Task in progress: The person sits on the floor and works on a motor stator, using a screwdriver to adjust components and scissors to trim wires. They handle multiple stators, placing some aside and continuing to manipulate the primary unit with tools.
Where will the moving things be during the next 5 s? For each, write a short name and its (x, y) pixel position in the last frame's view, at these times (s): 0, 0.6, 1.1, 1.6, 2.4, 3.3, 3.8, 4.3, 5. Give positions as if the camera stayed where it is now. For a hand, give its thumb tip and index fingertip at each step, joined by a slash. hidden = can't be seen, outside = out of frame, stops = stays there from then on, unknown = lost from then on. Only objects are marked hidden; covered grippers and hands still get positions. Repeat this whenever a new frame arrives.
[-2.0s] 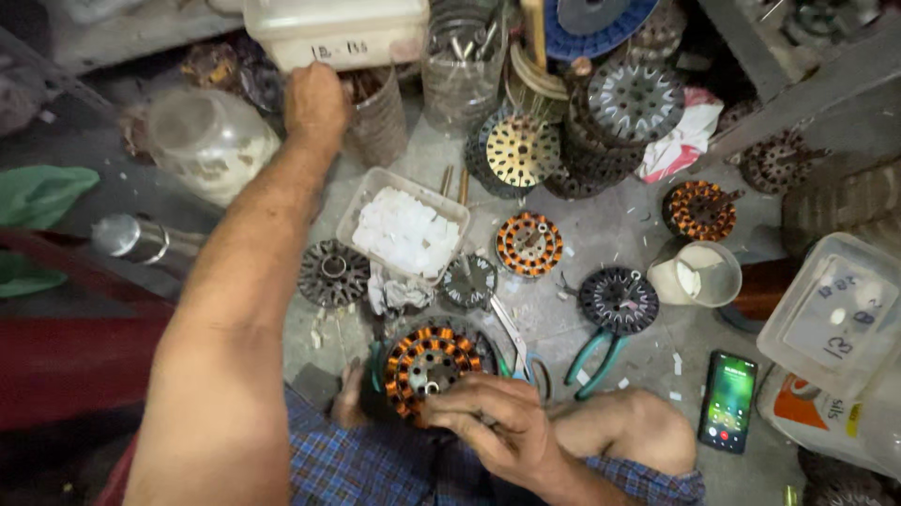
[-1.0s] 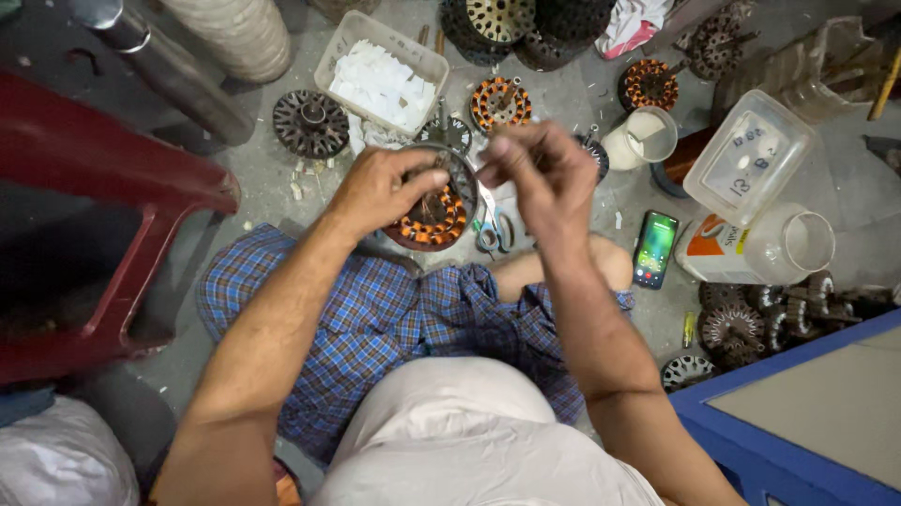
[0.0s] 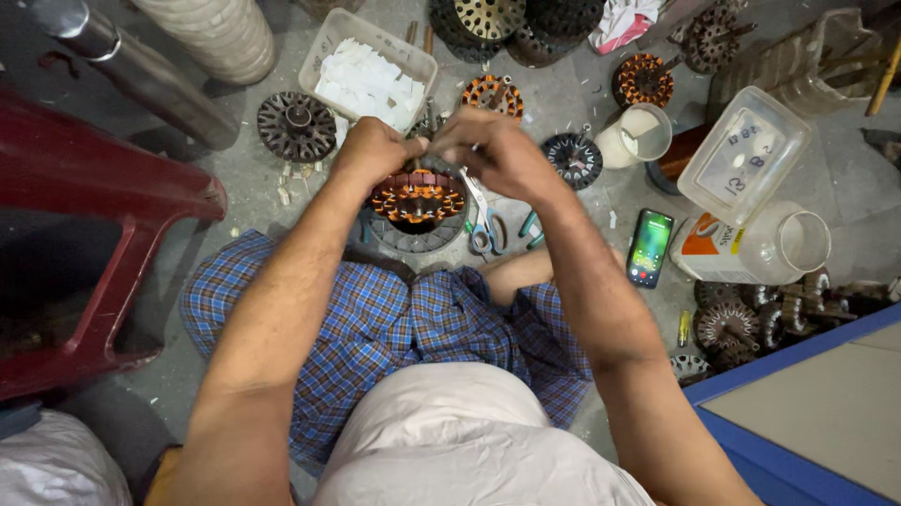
left hand: (420, 143)/(405, 158) (415, 196)/(419, 160) (418, 193)/(422, 159) (419, 187)/(418, 154) (421, 182)/(419, 153) (445, 237)/(449, 226) (461, 285)/(461, 280) (420, 257)/(421, 251) (423, 203)/(431, 188)
right hand: (448, 157)/(433, 149) (439, 151)/(436, 142) (450, 157)/(461, 152) (456, 214)/(457, 207) (467, 218)/(470, 212) (489, 291)/(491, 284) (508, 270)/(484, 259) (494, 253)/(482, 246) (495, 243)/(494, 224)

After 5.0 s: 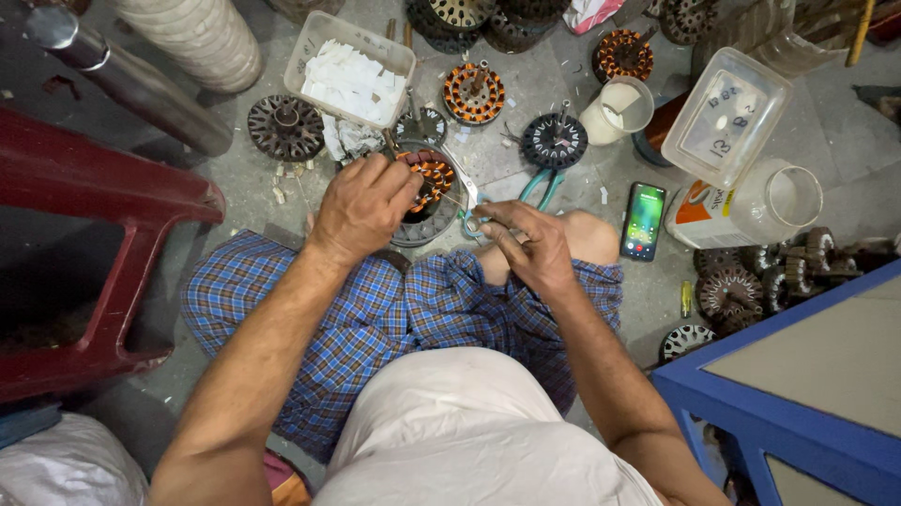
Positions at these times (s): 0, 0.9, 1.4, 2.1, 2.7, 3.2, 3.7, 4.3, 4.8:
right hand: (483, 228)/(481, 208) (430, 186)/(433, 183) (435, 178)/(433, 180) (438, 182)/(435, 182) (438, 180)/(438, 185) (437, 182)/(434, 183) (435, 181)/(447, 184) (432, 193)/(443, 186) (437, 179)/(443, 176)

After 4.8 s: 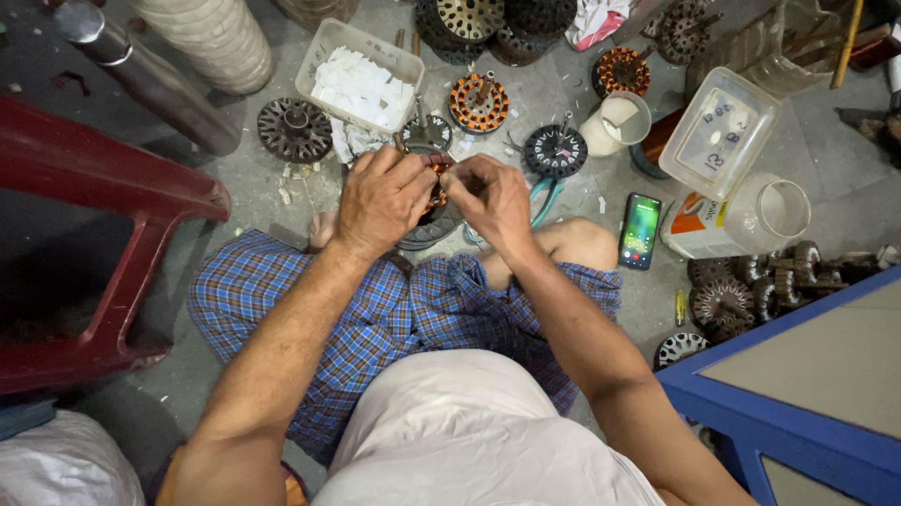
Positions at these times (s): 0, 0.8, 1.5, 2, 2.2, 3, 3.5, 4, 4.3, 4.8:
right hand: (450, 182)/(456, 180) (450, 186)/(457, 182) (445, 181)/(451, 180) (443, 196)/(448, 185) (449, 187)/(455, 183) (443, 203)/(447, 195) (449, 205)/(451, 198) (443, 202)/(448, 194) (451, 197)/(456, 192) (444, 191)/(452, 186)

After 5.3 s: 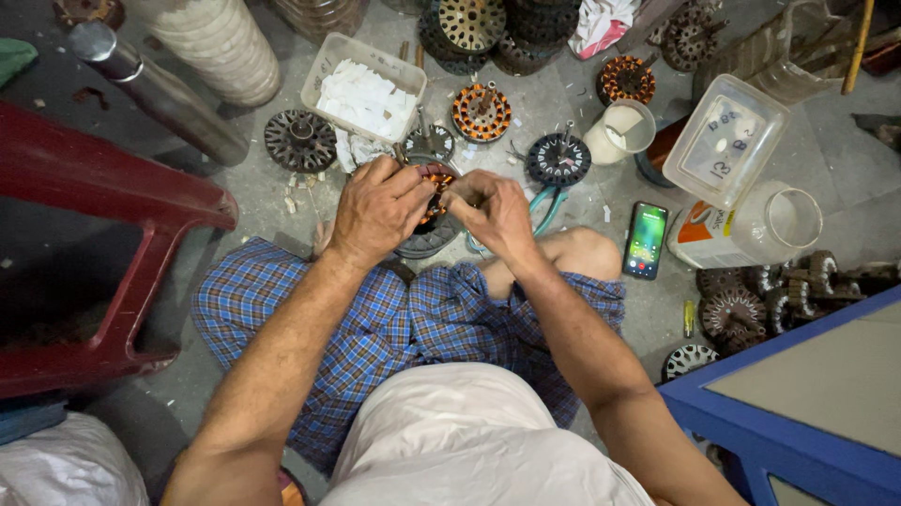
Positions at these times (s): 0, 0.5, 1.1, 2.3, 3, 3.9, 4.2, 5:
left hand: (427, 201)/(431, 184) (424, 195)/(426, 181) (418, 200)/(417, 183) (424, 173)/(423, 156) (436, 191)/(425, 156) (408, 188)/(406, 171) (407, 190)/(408, 171) (449, 222)/(455, 216)
right hand: (447, 197)/(454, 195) (521, 209)/(518, 207) (446, 181)/(454, 176) (419, 136)/(425, 128) (433, 171)/(425, 161) (463, 218)/(456, 207) (487, 223)/(487, 215) (546, 269)/(546, 265)

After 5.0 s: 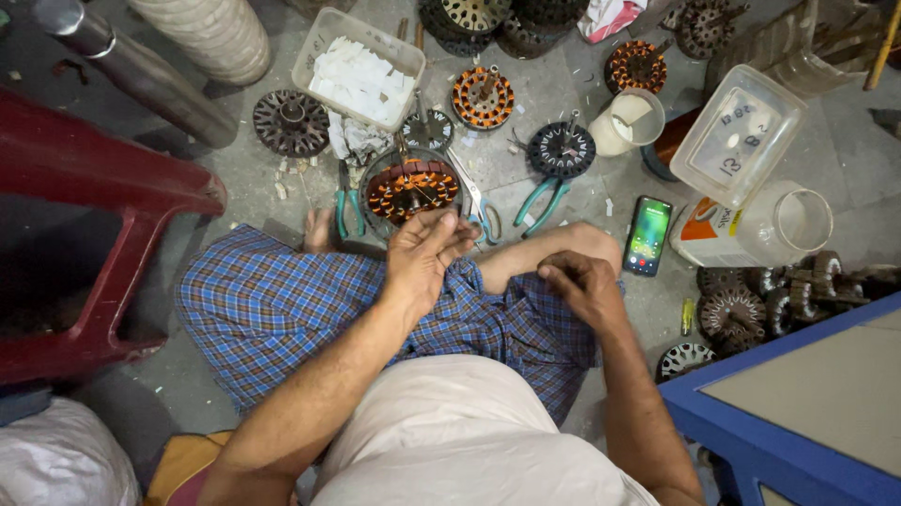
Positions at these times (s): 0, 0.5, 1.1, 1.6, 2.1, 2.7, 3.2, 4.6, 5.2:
left hand: (447, 221)/(454, 215) (454, 271)/(450, 264) (415, 226)/(415, 215) (411, 205)/(421, 191) (417, 201)/(426, 185) (418, 201)/(422, 188) (416, 201)/(424, 185) (422, 195)/(421, 172) (424, 193)/(425, 186)
right hand: (545, 272)/(545, 267) (463, 251)/(437, 236) (489, 228)/(476, 219) (494, 225)/(492, 215) (492, 232)/(492, 215) (429, 204)/(439, 187) (436, 193)/(439, 189) (448, 190)/(450, 195) (448, 190)/(449, 193)

